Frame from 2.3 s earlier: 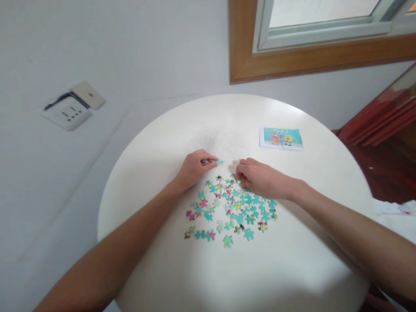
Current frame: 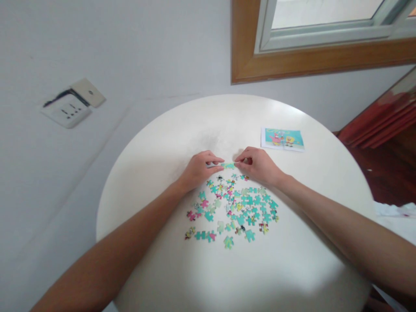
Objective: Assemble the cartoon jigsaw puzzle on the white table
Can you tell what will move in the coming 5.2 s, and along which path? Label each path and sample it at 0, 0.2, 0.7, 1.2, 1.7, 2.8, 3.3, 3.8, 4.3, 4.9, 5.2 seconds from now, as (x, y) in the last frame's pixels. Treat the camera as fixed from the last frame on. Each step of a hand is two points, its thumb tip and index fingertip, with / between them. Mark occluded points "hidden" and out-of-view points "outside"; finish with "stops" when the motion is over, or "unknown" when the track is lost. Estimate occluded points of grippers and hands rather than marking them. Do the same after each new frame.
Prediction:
green and yellow puzzle piece: (229, 243) (229, 243) (229, 243) (229, 243) (229, 243) (229, 243) (229, 243) (229, 243) (229, 245) (235, 184) (238, 164)
right hand: (240, 165)/(236, 165) (238, 166)/(235, 166) (238, 165)/(236, 165) (238, 165)/(235, 164) (237, 165)/(236, 164) (237, 165)/(236, 164) (239, 164)/(236, 165) (236, 172)/(233, 172) (230, 242)/(231, 242) (234, 179)/(235, 184) (242, 161)/(240, 164)

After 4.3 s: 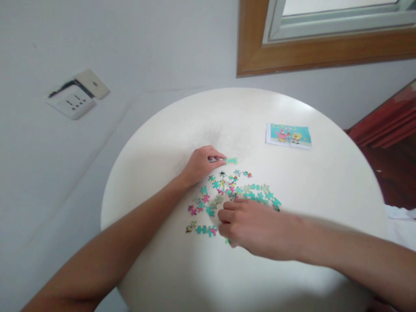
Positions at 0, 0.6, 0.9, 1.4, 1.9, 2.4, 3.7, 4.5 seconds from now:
green and yellow puzzle piece: (229, 240) (237, 181) (240, 160) stops
right hand: (230, 237)/(232, 238) (236, 175)/(237, 180) (245, 157)/(243, 160) (245, 158)/(241, 161) (245, 158)/(241, 160) (249, 159)/(244, 160) stops

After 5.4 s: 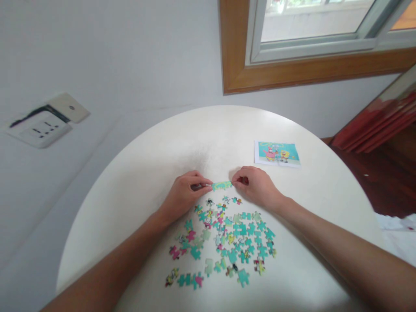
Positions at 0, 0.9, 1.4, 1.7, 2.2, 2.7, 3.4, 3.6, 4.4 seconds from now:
green and yellow puzzle piece: (229, 185) (229, 184) (229, 184) (229, 184) (228, 183) (229, 184) (229, 183) (236, 181) (253, 193)
left hand: (212, 187)/(213, 185) (208, 180)/(211, 181) (207, 181)/(211, 182) (211, 186)/(220, 184) (216, 195)/(226, 191) (217, 196)/(227, 192) (219, 199)/(227, 191) (220, 199)/(227, 190) (209, 181)/(213, 173)
right hand: (239, 183)/(235, 187) (240, 179)/(235, 182) (240, 179)/(234, 182) (236, 181)/(234, 183) (234, 185)/(231, 184) (237, 188)/(231, 184) (234, 184)/(229, 185) (243, 181)/(238, 184) (256, 191)/(253, 193)

